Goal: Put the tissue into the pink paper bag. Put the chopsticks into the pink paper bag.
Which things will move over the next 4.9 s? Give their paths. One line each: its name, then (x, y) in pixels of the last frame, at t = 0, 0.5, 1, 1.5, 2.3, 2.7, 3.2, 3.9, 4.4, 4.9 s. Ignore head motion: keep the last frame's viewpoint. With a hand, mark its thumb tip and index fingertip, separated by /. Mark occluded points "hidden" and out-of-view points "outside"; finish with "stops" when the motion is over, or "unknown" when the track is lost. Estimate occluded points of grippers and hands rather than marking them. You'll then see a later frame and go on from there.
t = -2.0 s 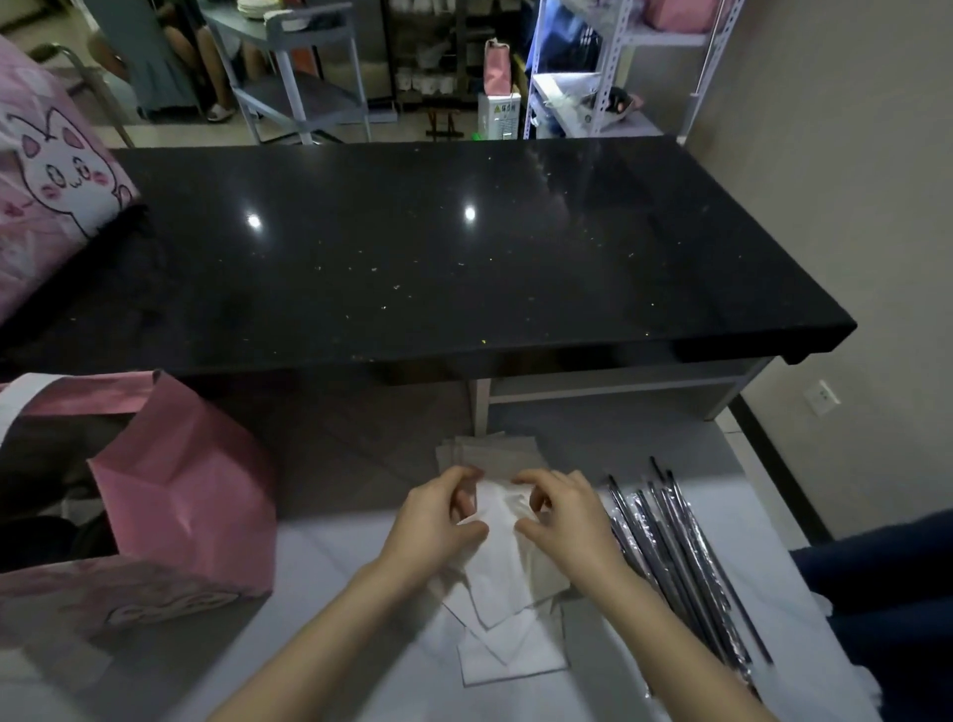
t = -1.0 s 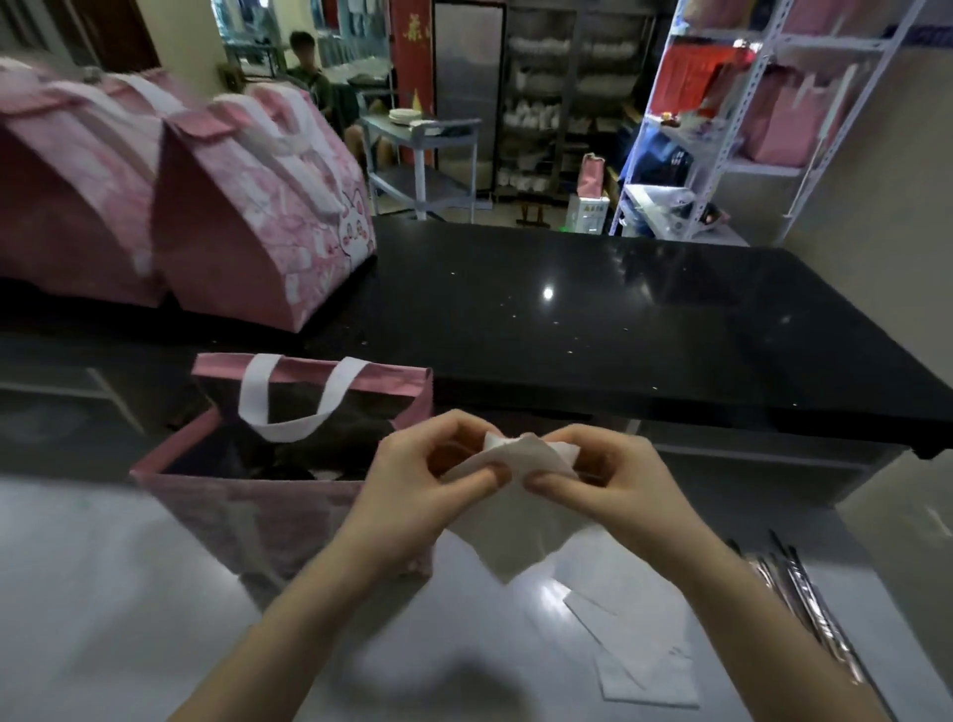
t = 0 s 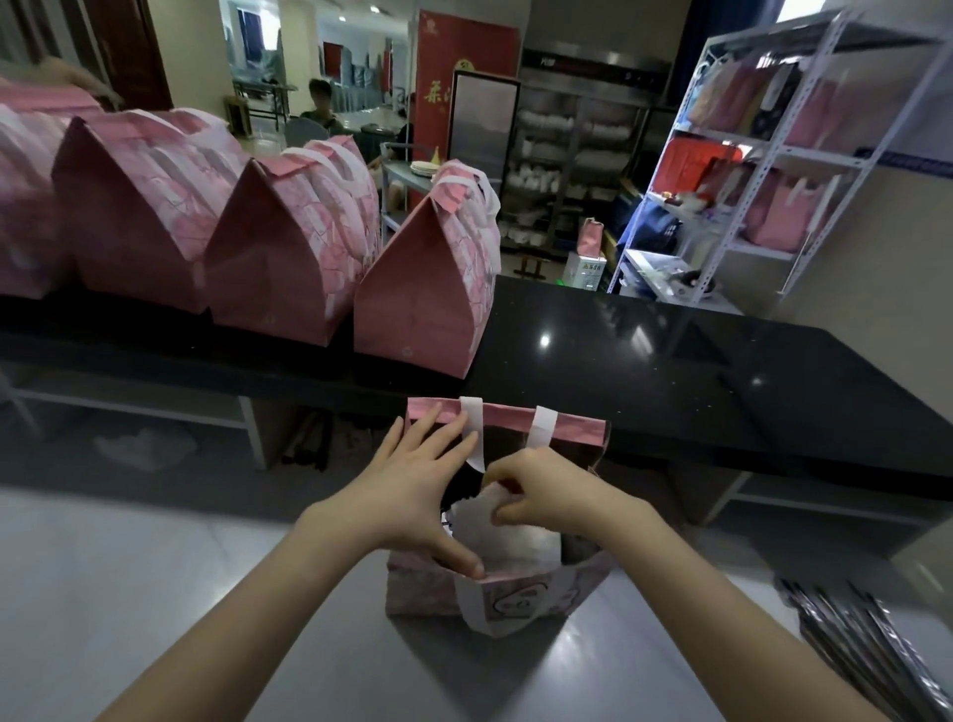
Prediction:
white tissue: (503, 539) (495, 558) stops
wrapped black chopsticks: hidden hidden hidden hidden (894, 708) (887, 708) (900, 709) (791, 561) (587, 473) (480, 487)
pink paper bag with white handles: (494, 543) (479, 531) (364, 522) (364, 522) (364, 522) (364, 522) (364, 522) (364, 522) (539, 593) (473, 588)
left hand: (482, 569)/(478, 420) (516, 501)/(512, 421) (797, 564)/(796, 550) (892, 668)/(888, 650) (868, 670)/(865, 665) (858, 673)/(861, 667) (863, 674)/(875, 672) (759, 567)/(767, 549) (560, 485)/(563, 443) (419, 497)/(428, 436)
right hand: (493, 514)/(479, 492) (563, 493)/(547, 465) (826, 568)/(807, 549) (947, 716)/(937, 690) (918, 717)/(912, 707) outside/(907, 717) outside/(912, 711) (821, 578)/(807, 561) (650, 477)/(622, 463) (528, 497)/(501, 481)

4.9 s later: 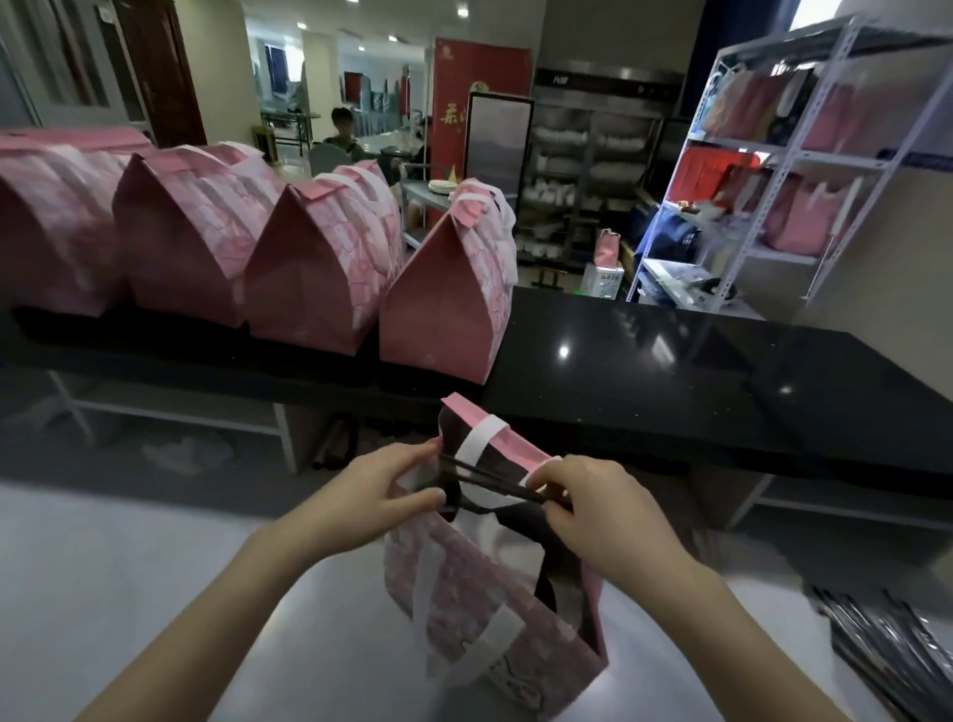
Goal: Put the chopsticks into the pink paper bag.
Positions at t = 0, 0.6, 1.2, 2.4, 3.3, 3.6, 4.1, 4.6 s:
wrapped black chopsticks: (500, 484) (504, 504) hidden hidden hidden hidden hidden hidden
pink paper bag with white handles: (494, 581) (528, 577) (544, 585) (548, 578) (544, 575) stops
left hand: (443, 493)/(450, 437) (472, 538)/(443, 470) (461, 518)/(463, 462) (503, 515)/(490, 454) (470, 498)/(473, 465) (471, 497)/(467, 468) (426, 495)/(447, 489) (459, 513)/(466, 495)
right hand: (546, 493)/(520, 478) (559, 510)/(534, 503) (574, 539)/(548, 509) (604, 454)/(595, 456) (607, 518)/(591, 474) (608, 496)/(600, 480) (607, 493)/(604, 488) (612, 505)/(597, 498)

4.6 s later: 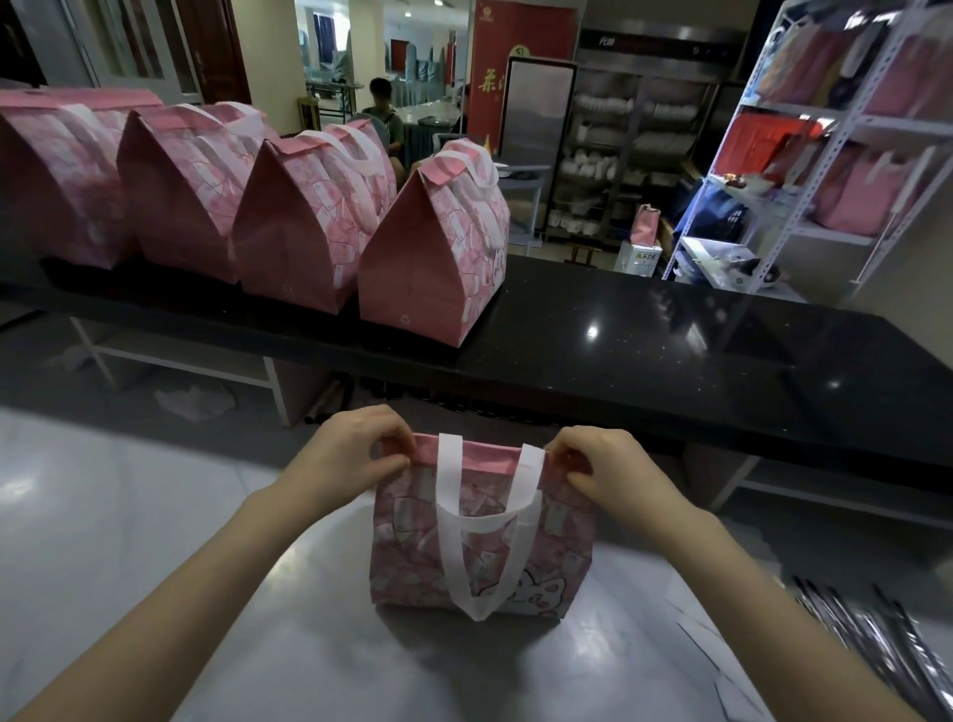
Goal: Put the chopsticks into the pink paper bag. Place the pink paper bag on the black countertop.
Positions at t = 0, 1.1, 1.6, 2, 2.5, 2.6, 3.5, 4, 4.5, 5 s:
pink paper bag with white handles: (481, 529) (475, 536) (476, 527) (456, 523) (445, 521) (430, 521) outside outside outside outside
left hand: (410, 466)/(415, 448) (472, 459)/(472, 450) (403, 469)/(404, 447) (403, 476)/(396, 475) (369, 556)/(374, 510) (370, 599)/(379, 523) outside outside outside outside
right hand: (564, 469)/(548, 462) (517, 457)/(488, 453) (556, 467)/(543, 462) (535, 426)/(525, 415) (447, 619)/(483, 559) (406, 649)/(469, 554) outside/(13, 707) outside outside outside

